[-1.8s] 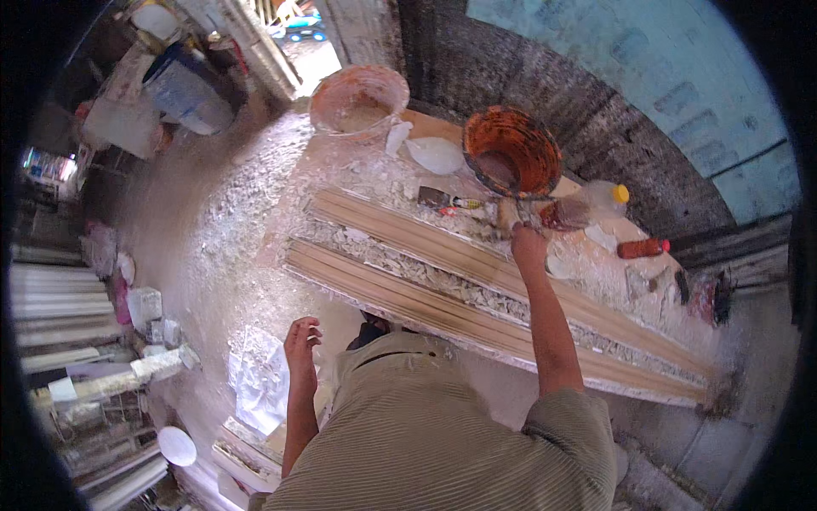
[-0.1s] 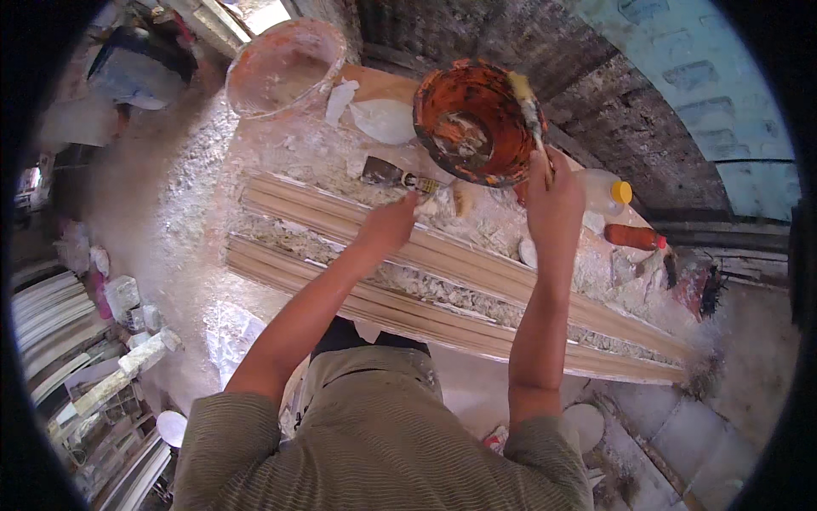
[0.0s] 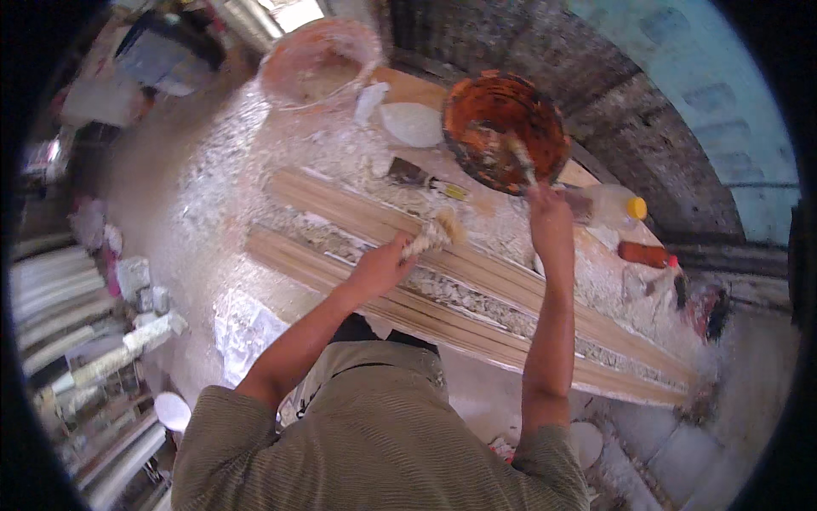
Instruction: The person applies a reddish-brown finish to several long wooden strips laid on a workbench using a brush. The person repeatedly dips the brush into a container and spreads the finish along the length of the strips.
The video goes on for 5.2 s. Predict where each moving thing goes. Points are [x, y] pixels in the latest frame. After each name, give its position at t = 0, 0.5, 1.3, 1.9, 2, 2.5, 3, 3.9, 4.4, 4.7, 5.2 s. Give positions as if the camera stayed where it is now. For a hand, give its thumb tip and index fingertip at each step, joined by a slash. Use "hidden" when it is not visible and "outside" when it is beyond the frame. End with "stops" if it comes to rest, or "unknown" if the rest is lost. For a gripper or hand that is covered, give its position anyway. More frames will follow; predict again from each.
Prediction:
paintbrush with yellow-brown bristles: [523, 160] [536, 151] [567, 201] [485, 265] [576, 289] [704, 354] [666, 366] [719, 388] [708, 375] [682, 366] [701, 314]
putty knife with yellow-black handle: [425, 179] [425, 179] [325, 259] [424, 356] [448, 365] [538, 396] [595, 411] [624, 424] [631, 420] [627, 412] [585, 404]
plaster-crusted brush: [431, 236] [428, 230] [487, 197] stops
left hand: [412, 260]/[407, 244] [412, 239]/[417, 221] [320, 279]/[314, 273] [434, 377]/[431, 354] [456, 379]/[455, 362] [544, 403]/[538, 394] [599, 417]/[597, 412] [626, 429]/[625, 425] [635, 423]/[633, 419] [631, 415]/[628, 414] [595, 408]/[590, 404]
right hand: [538, 188]/[539, 190] [539, 190]/[534, 192] [472, 227]/[468, 239] [522, 290]/[522, 284] [567, 320]/[565, 315] [668, 371]/[665, 365] [675, 367]/[674, 360] [706, 394]/[707, 390] [708, 389]/[709, 388] [685, 377]/[686, 374] [673, 331]/[670, 328]

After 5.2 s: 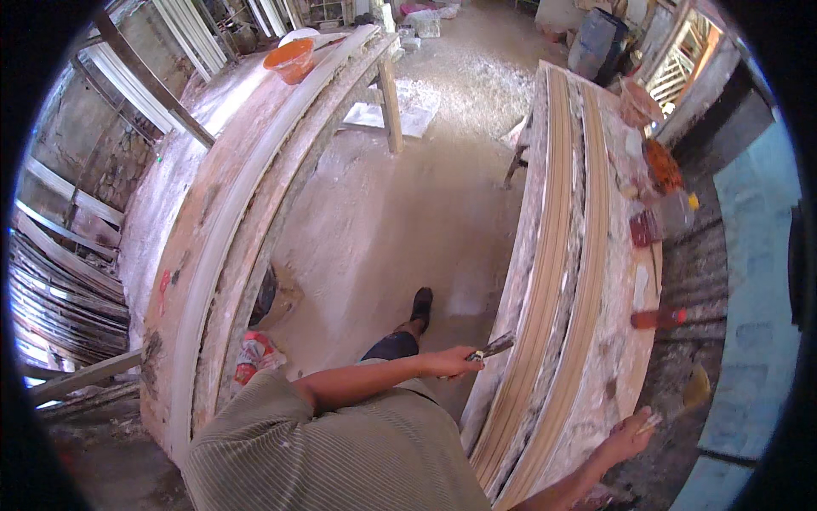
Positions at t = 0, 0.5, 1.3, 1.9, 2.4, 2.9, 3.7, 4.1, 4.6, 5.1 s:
paintbrush with yellow-brown bristles: [669, 409] [618, 203] [641, 129] [661, 176] [685, 148] [591, 86] [591, 168] [618, 264] [526, 439] outside
putty knife with yellow-black handle: [486, 351] [508, 178] [543, 104] [549, 93] [537, 85] [525, 114] [477, 186] [434, 240] [384, 357] [386, 452]
left hand: [487, 366]/[479, 368] [507, 187]/[498, 195] [544, 107]/[537, 110] [548, 96]/[542, 97] [537, 88]/[530, 90] [522, 111]/[516, 118] [473, 192]/[464, 195] [424, 250]/[417, 251] [375, 369]/[372, 368] [378, 461]/[374, 457]
right hand: [626, 407]/[622, 407] [625, 211]/[625, 219] [635, 128]/[637, 136] [669, 178]/[669, 186] [669, 145]/[668, 155] [583, 88]/[590, 96] [596, 179]/[597, 190] [598, 293]/[595, 301] [529, 470]/[531, 471] outside

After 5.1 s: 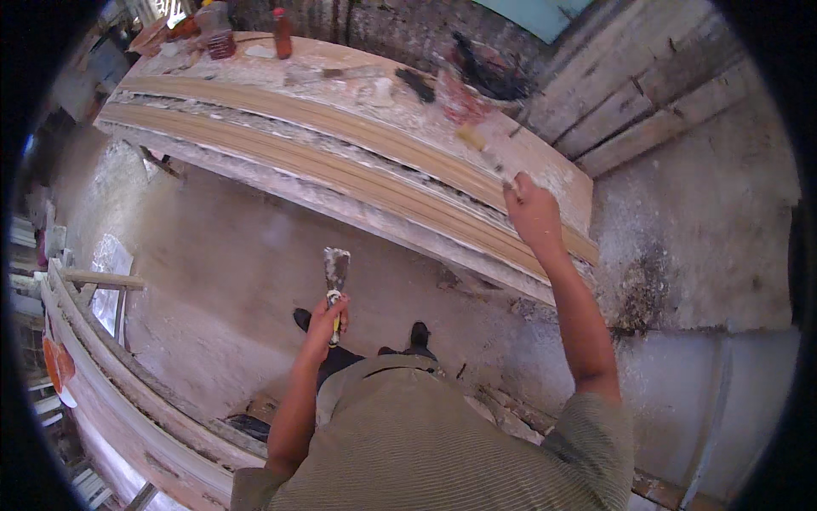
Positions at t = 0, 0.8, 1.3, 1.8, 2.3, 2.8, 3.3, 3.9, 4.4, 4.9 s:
paintbrush with yellow-brown bristles: [490, 158] [614, 290] [491, 130] [267, 133] [167, 64] [115, 98] [109, 107] [110, 107] [130, 109] [133, 121]
putty knife with yellow-black handle: [334, 289] [423, 297] [323, 264] [201, 229] [140, 202] [112, 161] [93, 151] [96, 149] [98, 150] [93, 143]
left hand: [345, 299]/[345, 303] [430, 310]/[428, 315] [336, 275]/[341, 281] [205, 234]/[215, 238] [143, 202]/[149, 207] [112, 161]/[116, 164] [92, 152]/[94, 157] [93, 153]/[94, 158] [93, 154]/[95, 158] [88, 149]/[91, 146]
right hand: [504, 200]/[510, 201] [617, 278]/[619, 274] [486, 170]/[493, 170] [268, 121]/[279, 122] [164, 91]/[168, 98] [118, 94]/[122, 96] [106, 107]/[113, 106] [110, 108]/[114, 106] [128, 106]/[134, 108] [133, 119]/[136, 118]

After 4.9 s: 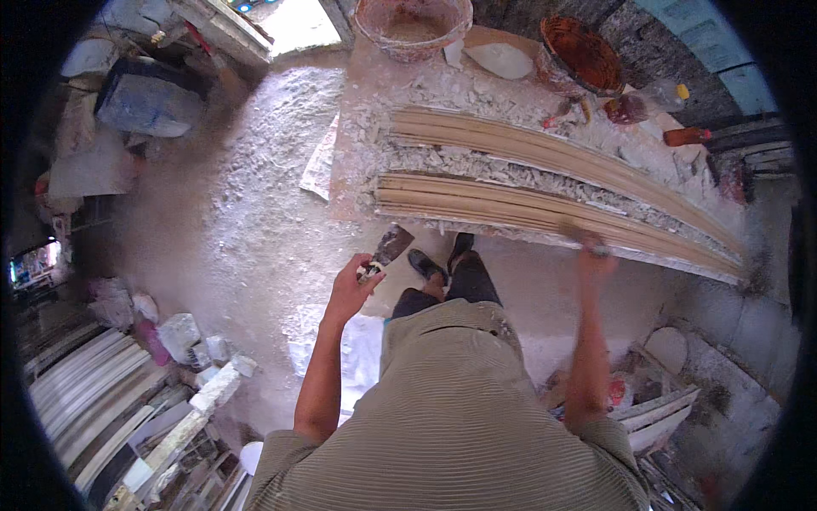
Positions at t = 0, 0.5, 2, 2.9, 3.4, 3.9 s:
paintbrush with yellow-brown bristles: [587, 240] [417, 206] [643, 232] [642, 313] [635, 316] [683, 257]
putty knife with yellow-black handle: [380, 258] [347, 241] [505, 228] [575, 243] [584, 237] [559, 233]
left hand: [381, 276]/[371, 264] [346, 257]/[342, 245] [504, 242]/[496, 229] [568, 252]/[566, 237] [581, 246]/[579, 230] [555, 244]/[553, 230]
right hand: [582, 235]/[583, 231] [424, 210]/[426, 203] [644, 227]/[642, 232] [644, 322]/[644, 323] [635, 323]/[635, 322] [677, 255]/[679, 254]

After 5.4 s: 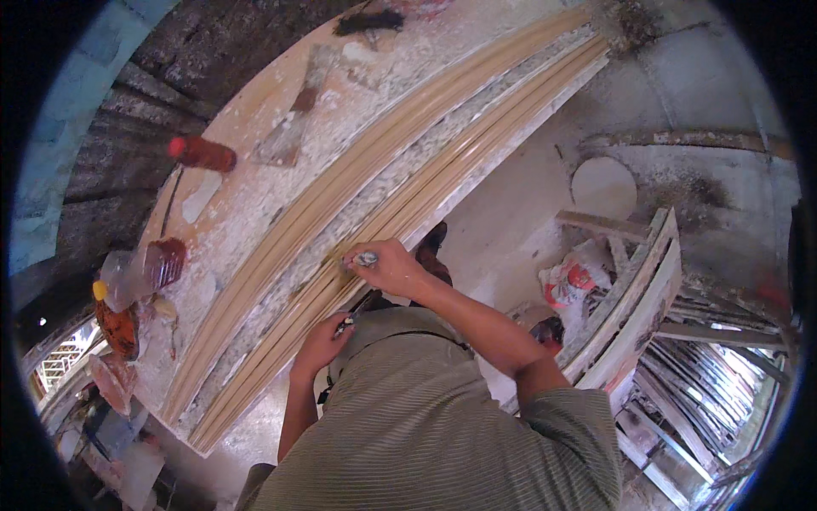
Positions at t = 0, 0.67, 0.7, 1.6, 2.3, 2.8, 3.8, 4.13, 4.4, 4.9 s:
paintbrush with yellow-brown bristles: [352, 258] [411, 194] [424, 178] [412, 216] [427, 206] [565, 77] [563, 63] [594, 21] [521, 78] [548, 68]
putty knife with yellow-black handle: [350, 318] [443, 272] [445, 272] [423, 310] [429, 295] [467, 227] [538, 102] [548, 128] [536, 153] [490, 207]
left hand: [353, 329]/[348, 315] [450, 277]/[442, 271] [452, 279]/[443, 274] [429, 322]/[422, 315] [435, 308]/[426, 302] [474, 239]/[464, 232] [550, 111]/[538, 110] [557, 137]/[544, 134] [546, 162]/[534, 161] [501, 215]/[492, 212]
right hand: [363, 257]/[365, 249] [419, 194]/[413, 188] [433, 175]/[431, 172] [409, 215]/[409, 211] [427, 202]/[434, 200] [569, 70]/[576, 76] [566, 55]/[566, 61] [591, 21]/[592, 23] [526, 83]/[518, 74] [549, 70]/[548, 65]

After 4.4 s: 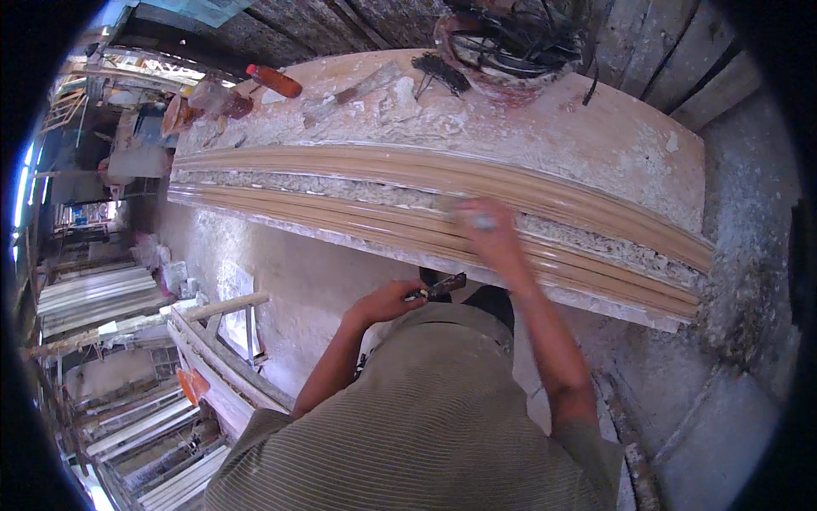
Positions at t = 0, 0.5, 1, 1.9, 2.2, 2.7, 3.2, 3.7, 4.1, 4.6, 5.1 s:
paintbrush with yellow-brown bristles: [468, 215] [562, 251] [487, 237] [628, 278] [715, 321] [524, 247] [287, 192] [207, 185] [178, 185] [187, 191] [169, 199]
putty knife with yellow-black handle: [431, 290] [360, 276] [401, 282] [489, 304] [479, 289] [401, 271] [283, 265] [219, 243] [191, 234] [179, 230] [181, 234]
left hand: [424, 303]/[425, 293] [356, 287]/[360, 281] [389, 290]/[392, 283] [481, 315]/[478, 309] [464, 314]/[462, 302] [395, 287]/[399, 278] [281, 280]/[286, 274] [217, 251]/[220, 247] [188, 238]/[193, 232] [175, 236]/[180, 232] [179, 237]/[185, 233]
right hand: [468, 224]/[469, 209] [560, 253]/[567, 248] [490, 238]/[494, 236] [647, 278]/[646, 275] [705, 299]/[710, 300] [522, 240]/[528, 236] [283, 189]/[286, 186] [205, 184]/[207, 183] [176, 183]/[180, 181] [185, 189]/[189, 187] [170, 202]/[170, 198]

